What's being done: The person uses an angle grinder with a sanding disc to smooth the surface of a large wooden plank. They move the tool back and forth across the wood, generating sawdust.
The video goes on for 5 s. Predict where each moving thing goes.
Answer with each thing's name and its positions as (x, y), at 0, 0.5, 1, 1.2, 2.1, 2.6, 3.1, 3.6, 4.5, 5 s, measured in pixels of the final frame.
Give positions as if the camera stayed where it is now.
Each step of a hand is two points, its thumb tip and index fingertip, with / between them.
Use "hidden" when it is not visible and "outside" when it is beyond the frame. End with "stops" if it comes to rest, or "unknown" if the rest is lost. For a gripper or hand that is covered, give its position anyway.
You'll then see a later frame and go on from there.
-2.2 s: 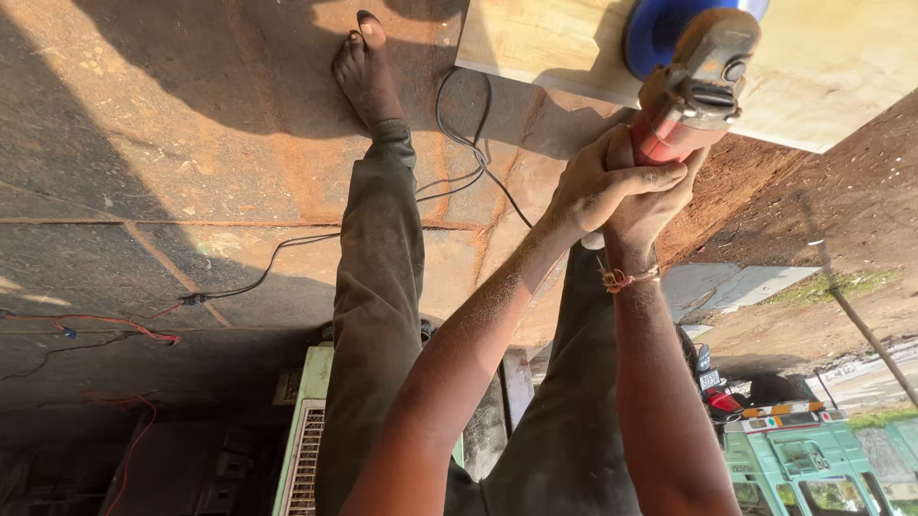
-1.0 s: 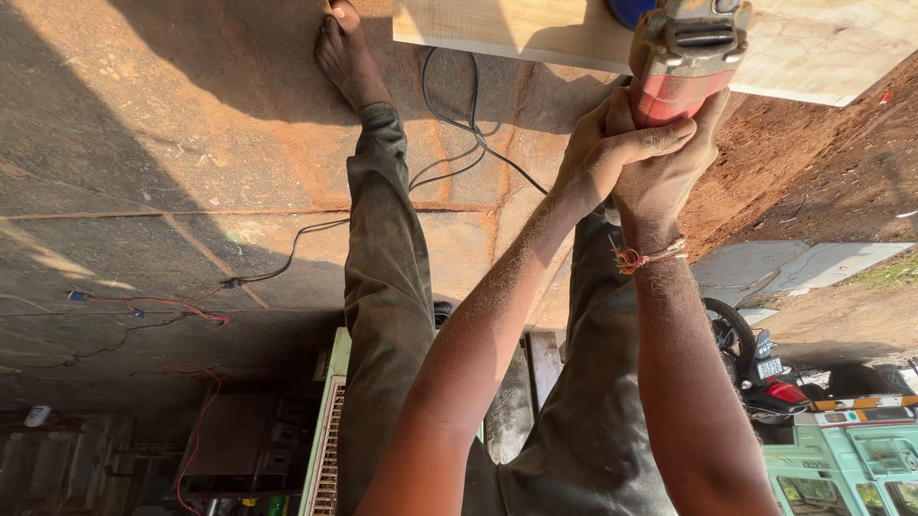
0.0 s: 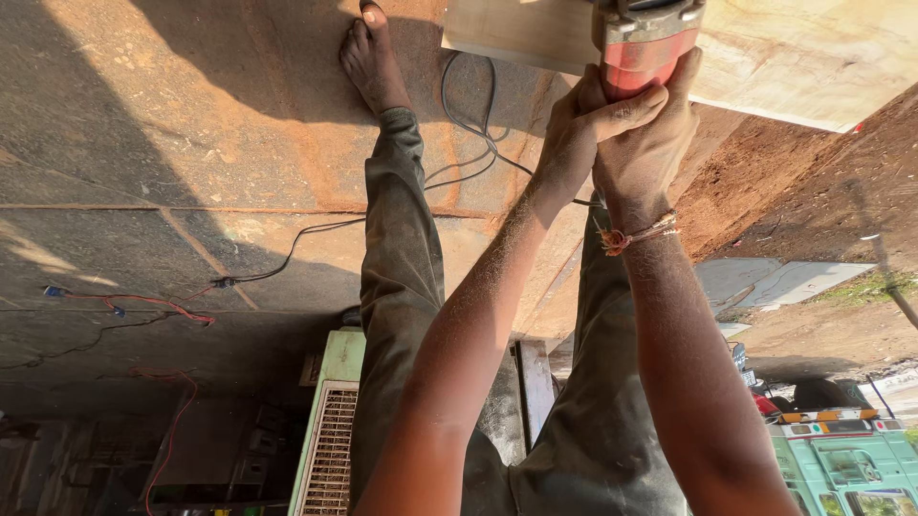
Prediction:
red angle grinder with blue sanding disc: (645, 34) (785, 95) (596, 8) (648, 14) (724, 23) (636, 52) (713, 62) outside (615, 42) (900, 135)
left hand: (649, 106)/(641, 83) (744, 162)/(709, 123) (609, 80)/(608, 52) (656, 85)/(649, 61) (721, 98)/(702, 78) (641, 114)/(632, 86) (680, 138)/(660, 118) (677, 45)/(671, 26) (632, 104)/(628, 77) (887, 190)/(842, 165)
right hand: (593, 82)/(661, 53) (739, 127)/(777, 105) (560, 58)/(628, 20) (602, 76)/(676, 26) (663, 78)/(750, 38) (598, 99)/(664, 66) (627, 93)/(703, 70) (617, 14)/outside (595, 84)/(658, 44) (829, 143)/(881, 142)

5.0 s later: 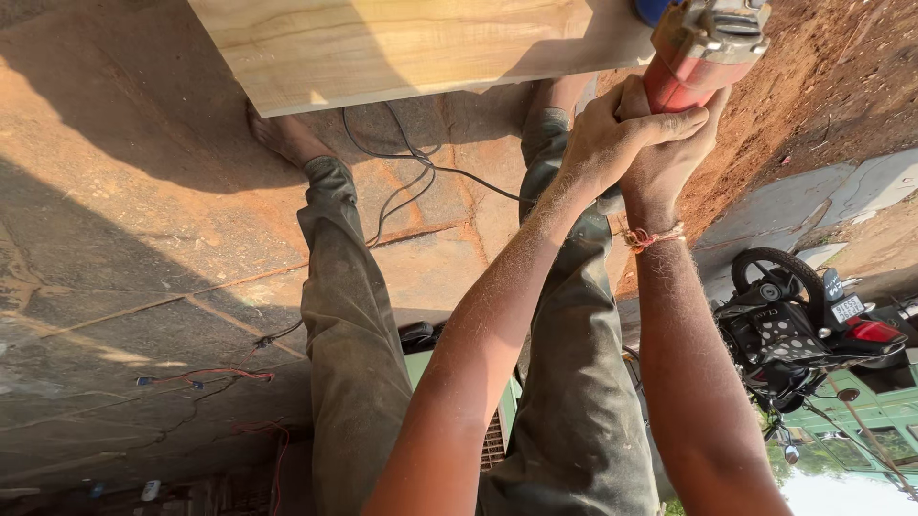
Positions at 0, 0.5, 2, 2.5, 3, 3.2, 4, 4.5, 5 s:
red angle grinder with blue sanding disc: (701, 54) (530, 98) (655, 126) (670, 142) (691, 119) (601, 125) (394, 134) (529, 118) (469, 51)
left hand: (694, 123)/(667, 102) (561, 146)/(552, 117) (661, 176)/(642, 153) (680, 172)/(658, 139) (687, 173)/(652, 146) (602, 180)/(573, 156) (434, 184)/(432, 162) (512, 182)/(503, 149) (490, 112)/(489, 95)
right hand: (638, 86)/(698, 64) (526, 141)/(574, 85) (619, 152)/(669, 129) (632, 162)/(681, 144) (633, 137)/(675, 126) (550, 146)/(599, 130) (392, 175)/(433, 132) (468, 152)/(523, 127) (440, 100)/(488, 59)

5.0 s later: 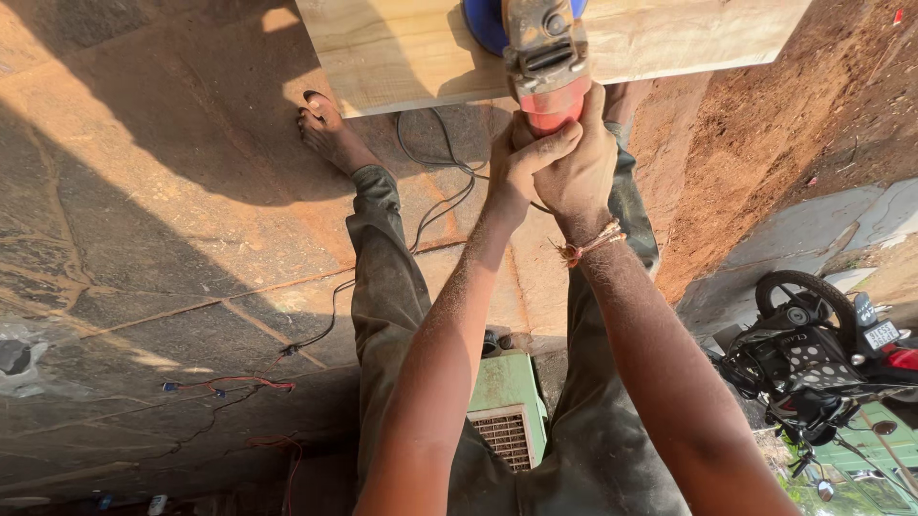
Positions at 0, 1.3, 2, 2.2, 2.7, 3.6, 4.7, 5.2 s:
red angle grinder with blue sanding disc: (549, 75) outside (750, 18) (689, 32) outside outside outside (796, 27)
left hand: (566, 130)/(560, 114) (640, 31)/(623, 18) (732, 92)/(693, 78) (677, 96)/(651, 75) outside outside outside (779, 90)/(734, 72)
right hand: (520, 118)/(568, 82) (574, 16)/outside (680, 58)/(738, 37) (627, 66)/(688, 39) outside outside outside (717, 57)/(770, 43)

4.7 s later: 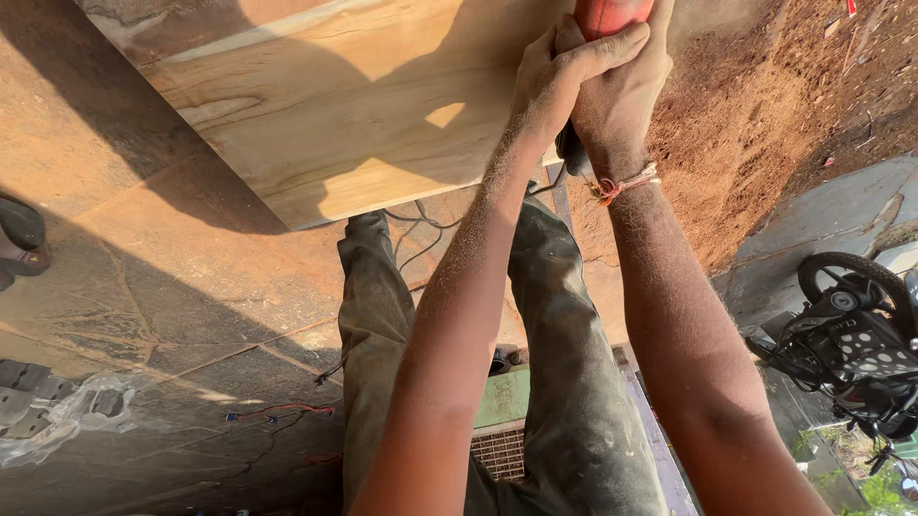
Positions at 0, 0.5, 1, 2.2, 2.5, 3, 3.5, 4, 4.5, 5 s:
red angle grinder with blue sanding disc: (614, 11) (644, 94) (439, 50) (278, 7) outside (244, 56) outside outside outside outside
left hand: (595, 59)/(592, 33) (631, 155)/(607, 133) (451, 110)/(453, 96) (319, 57)/(333, 37) (474, 37)/(473, 20) (292, 85)/(310, 60) (395, 12)/outside outside outside outside
right hand: (564, 23)/outside (588, 124)/(634, 104) (404, 97)/(449, 75) (276, 56)/outside (425, 16)/outside (299, 88)/(290, 13) (337, 16)/outside outside outside outside

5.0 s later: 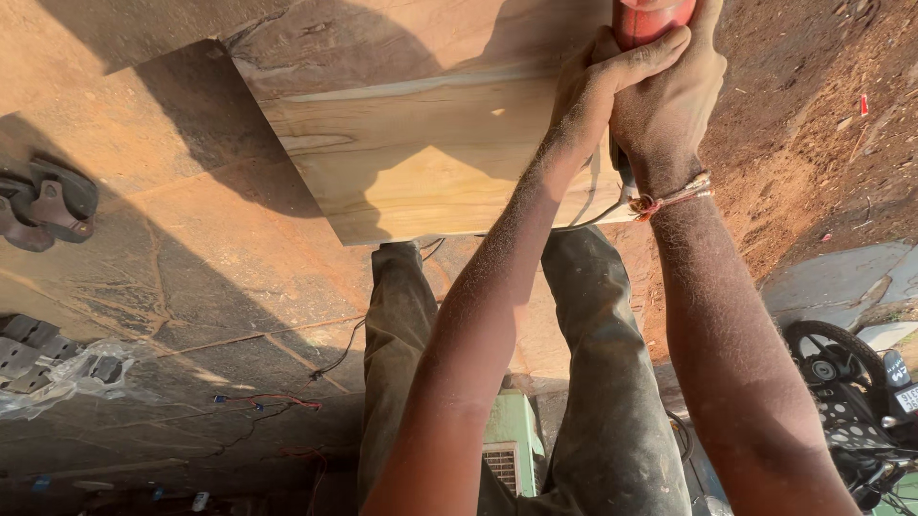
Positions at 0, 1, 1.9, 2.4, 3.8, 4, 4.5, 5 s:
red angle grinder with blue sanding disc: (654, 14) outside (658, 55) (693, 91) (568, 218) (502, 219) (652, 236) (581, 264)
left hand: (678, 41)/(667, 29) (612, 19)/(610, 9) outside outside (570, 259)/(564, 240) (515, 255)/(516, 238) (652, 276)/(643, 250) (584, 308)/(579, 282)
right hand: (615, 44)/outside (560, 13)/outside outside outside (534, 249)/(573, 242) (490, 253)/(524, 238) (619, 265)/(674, 244) (549, 284)/(593, 266)

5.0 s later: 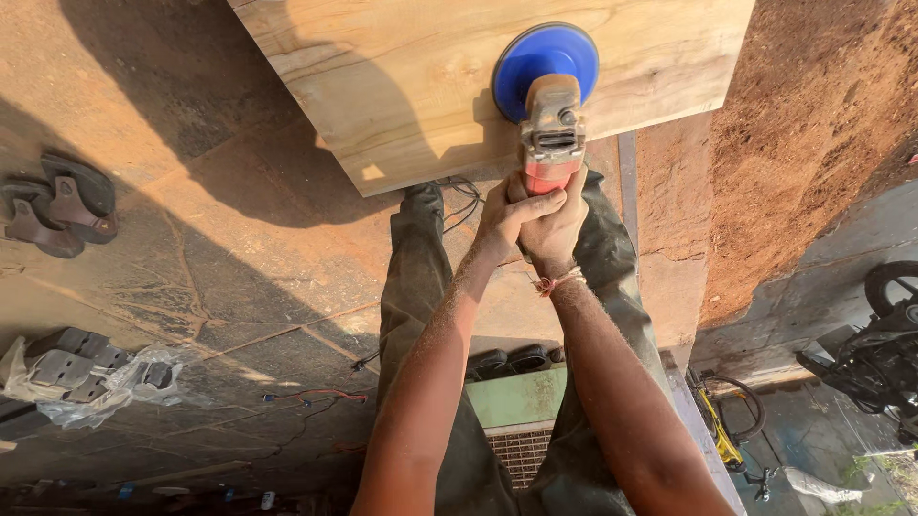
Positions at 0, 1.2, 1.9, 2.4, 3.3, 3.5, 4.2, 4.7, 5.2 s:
red angle grinder with blue sanding disc: (552, 148) (290, 147) (294, 101) (228, 135) (317, 50) (362, 43) (275, 154) (323, 118) (396, 86)
large wooden plank: (495, 69) (375, 117) (130, 200) stops
left hand: (557, 196)/(555, 173) (328, 228)/(351, 226) (296, 156)/(342, 132) (250, 172)/(270, 142) (332, 98)/(352, 84) (356, 109)/(369, 94) (300, 185)/(313, 158) (343, 164)/(362, 150) (391, 146)/(409, 123)
right hand: (518, 180)/(570, 152) (289, 185)/(304, 148) (302, 150)/(325, 115) (242, 170)/(253, 125) (322, 105)/(350, 51) (344, 87)/(391, 45) (284, 184)/(283, 140) (311, 161)/(342, 124) (366, 120)/(408, 99)

